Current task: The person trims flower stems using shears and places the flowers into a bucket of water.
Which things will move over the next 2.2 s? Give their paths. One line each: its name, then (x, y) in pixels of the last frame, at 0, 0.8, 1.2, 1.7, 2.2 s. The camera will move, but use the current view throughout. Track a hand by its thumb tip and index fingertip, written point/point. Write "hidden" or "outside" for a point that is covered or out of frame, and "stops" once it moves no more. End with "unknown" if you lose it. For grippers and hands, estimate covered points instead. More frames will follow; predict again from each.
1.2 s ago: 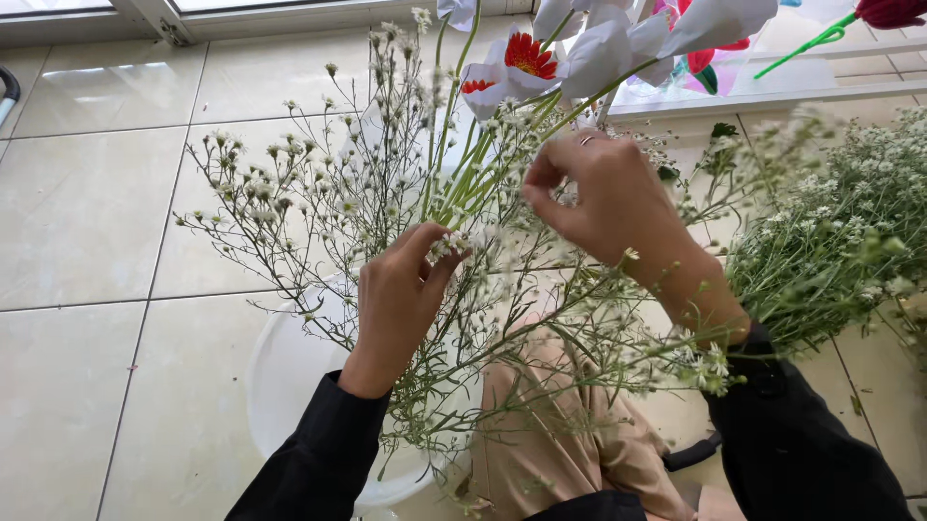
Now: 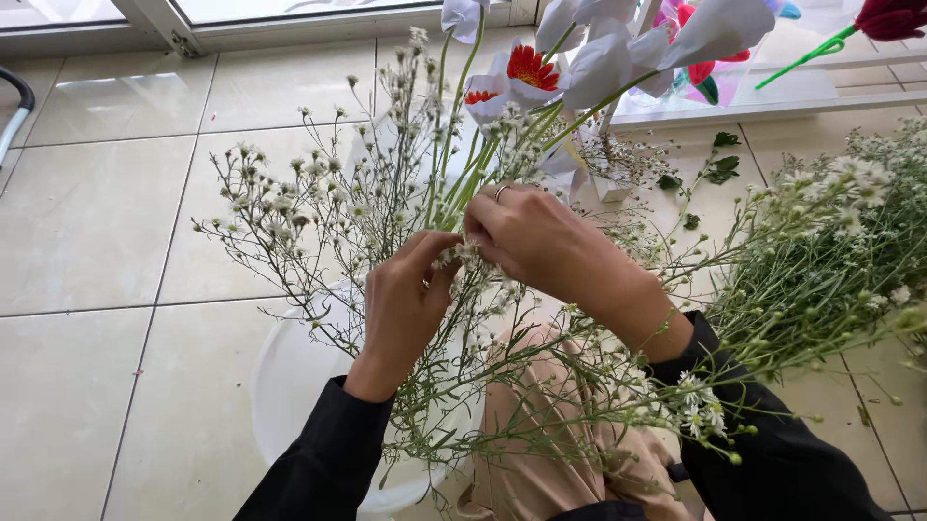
bunch of small white flower stems: (420, 275) (430, 274) (430, 274) (409, 278) (392, 281)
left hand: (457, 267)/(466, 256) (477, 273)/(468, 243) (282, 247)/(200, 208) (341, 254)/(331, 248) (355, 264)/(345, 263)
right hand: (477, 241)/(487, 232) (863, 98)/(863, 101) (827, 131)/(828, 130) (664, 139)/(641, 121) (419, 282)/(414, 260)

